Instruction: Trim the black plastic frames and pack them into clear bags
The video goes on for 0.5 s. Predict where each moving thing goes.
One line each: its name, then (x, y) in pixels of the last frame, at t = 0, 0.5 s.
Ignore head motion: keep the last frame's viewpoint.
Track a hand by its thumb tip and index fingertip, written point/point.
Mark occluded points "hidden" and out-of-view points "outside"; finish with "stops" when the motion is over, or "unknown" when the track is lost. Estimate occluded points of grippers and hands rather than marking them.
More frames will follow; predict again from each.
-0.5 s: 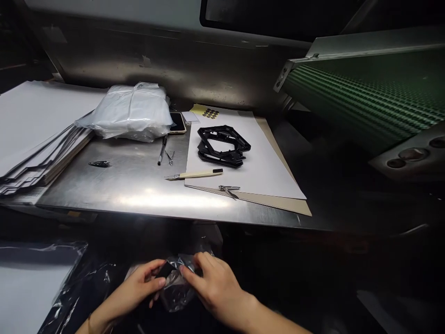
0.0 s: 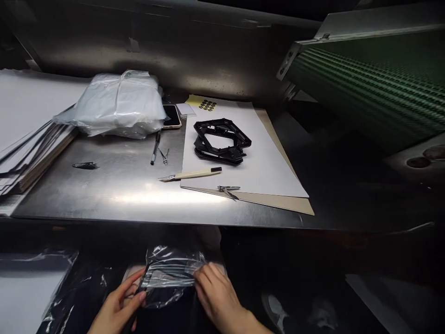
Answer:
clear plastic bag: (172, 274) (164, 280)
left hand: (146, 285)/(146, 267) (141, 265)/(144, 277)
right hand: (191, 292)/(184, 287) (177, 266)/(173, 272)

